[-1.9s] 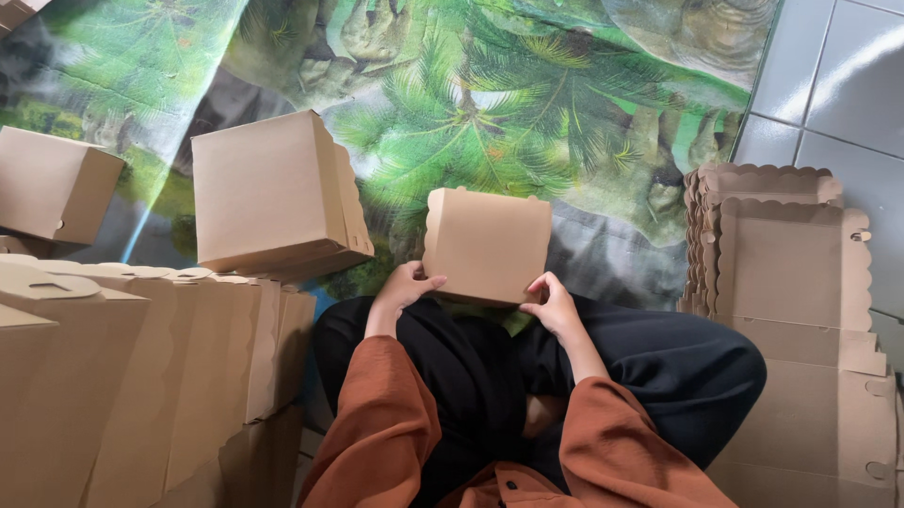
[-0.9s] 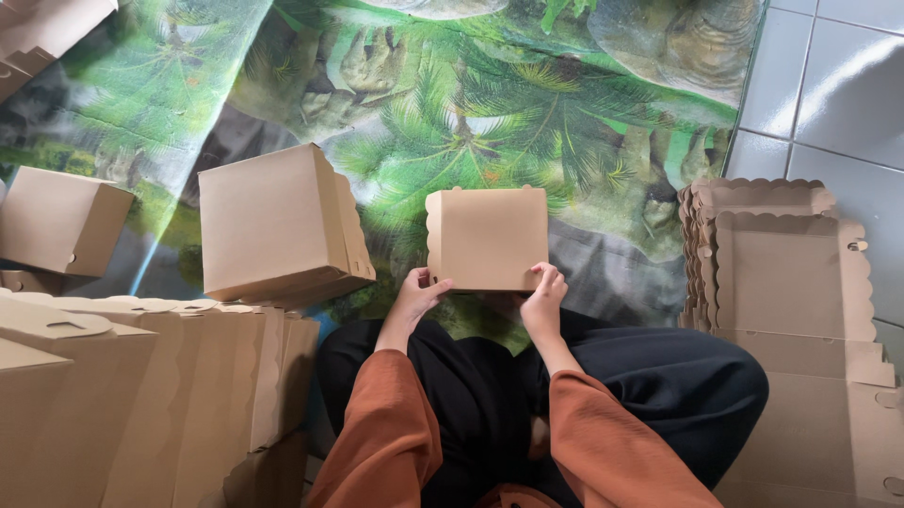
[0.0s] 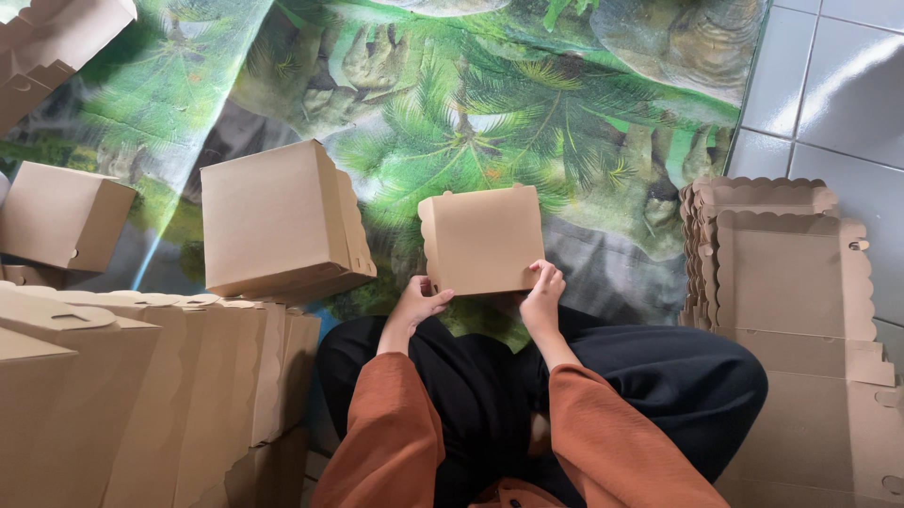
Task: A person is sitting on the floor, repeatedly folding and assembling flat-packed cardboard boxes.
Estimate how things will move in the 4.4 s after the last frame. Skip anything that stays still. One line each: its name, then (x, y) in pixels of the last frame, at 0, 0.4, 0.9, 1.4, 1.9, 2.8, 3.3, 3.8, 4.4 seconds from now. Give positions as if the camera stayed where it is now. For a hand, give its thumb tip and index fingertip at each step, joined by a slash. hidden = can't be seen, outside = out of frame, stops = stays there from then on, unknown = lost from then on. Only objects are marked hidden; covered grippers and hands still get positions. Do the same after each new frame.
folded brown cardboard box: (483, 241) (481, 242) (483, 242) (486, 241) (488, 237) (495, 236) (378, 154) (255, 200) (256, 188)
left hand: (453, 290)/(431, 280) (452, 290)/(431, 278) (442, 235)/(418, 212) (451, 219)/(431, 199) (450, 220)/(432, 202) (467, 257)/(438, 241) (451, 269)/(452, 265) (453, 277)/(459, 266) (469, 277)/(465, 271)
right hand: (516, 295)/(537, 272) (515, 296)/(533, 272) (533, 224)/(547, 199) (523, 205)/(530, 182) (530, 238)/(544, 210) (524, 274)/(559, 266) (429, 166)/(450, 149) (284, 175)/(312, 172) (595, 273)/(594, 255)

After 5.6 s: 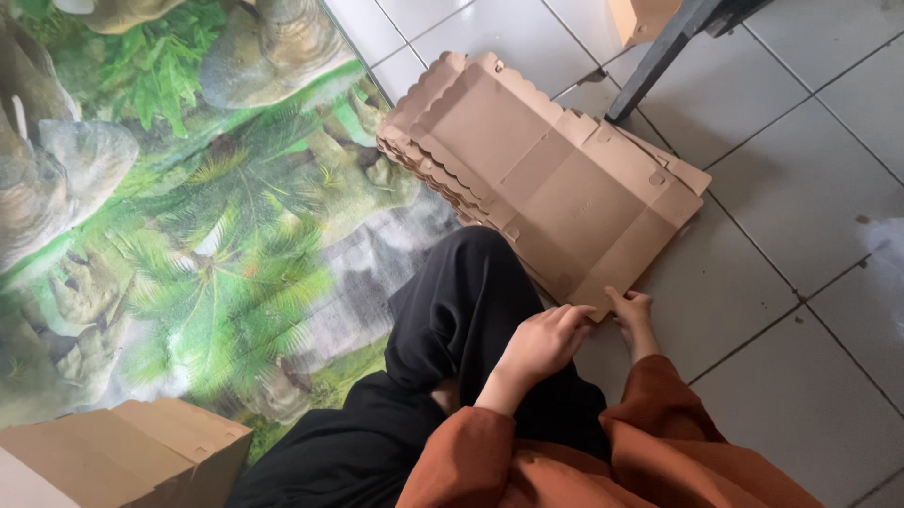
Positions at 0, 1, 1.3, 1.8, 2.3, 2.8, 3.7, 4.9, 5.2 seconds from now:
flat scalloped cardboard box blank: (551, 183) (532, 146) (504, 59) (262, 134) (270, 241) (271, 250) (265, 253) (265, 250) (270, 260)
left hand: (587, 328)/(592, 311) (427, 336)/(437, 323) (321, 347)/(327, 331) (244, 380)/(247, 368) (273, 367)/(269, 370) (300, 372)/(292, 379) (346, 368)/(321, 343) (313, 350)/(305, 338) (327, 335)/(331, 325)
right hand: (605, 286)/(628, 295) (620, 206)/(603, 178) (450, 87)/(445, 74) (256, 242)/(260, 242) (326, 352)/(335, 353) (375, 273)/(368, 260) (365, 316)/(340, 299) (361, 303)/(346, 298) (346, 269)/(335, 274)

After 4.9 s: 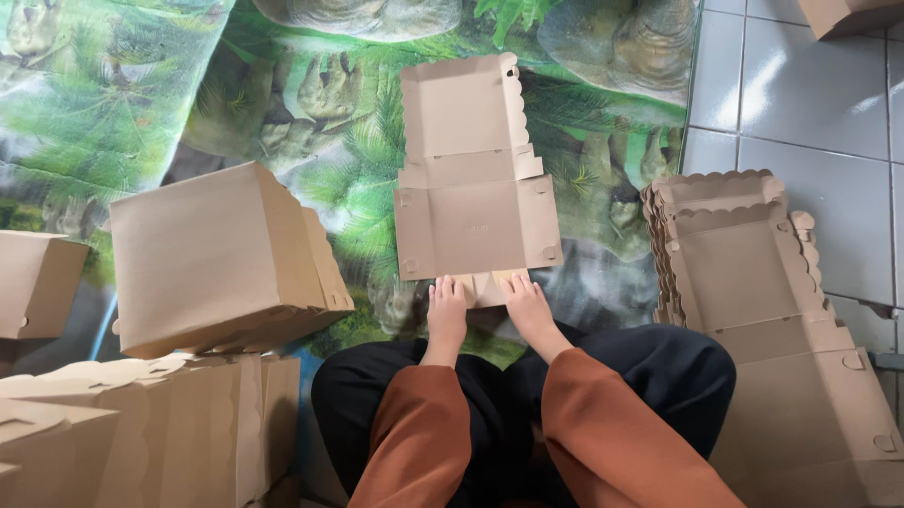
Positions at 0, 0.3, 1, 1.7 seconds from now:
left hand: (455, 299)/(458, 285) (466, 294)/(474, 289) (481, 274)/(469, 277) (451, 303)/(452, 271)
right hand: (512, 295)/(503, 280) (540, 265)/(526, 260) (526, 256)/(534, 246) (570, 273)/(578, 252)

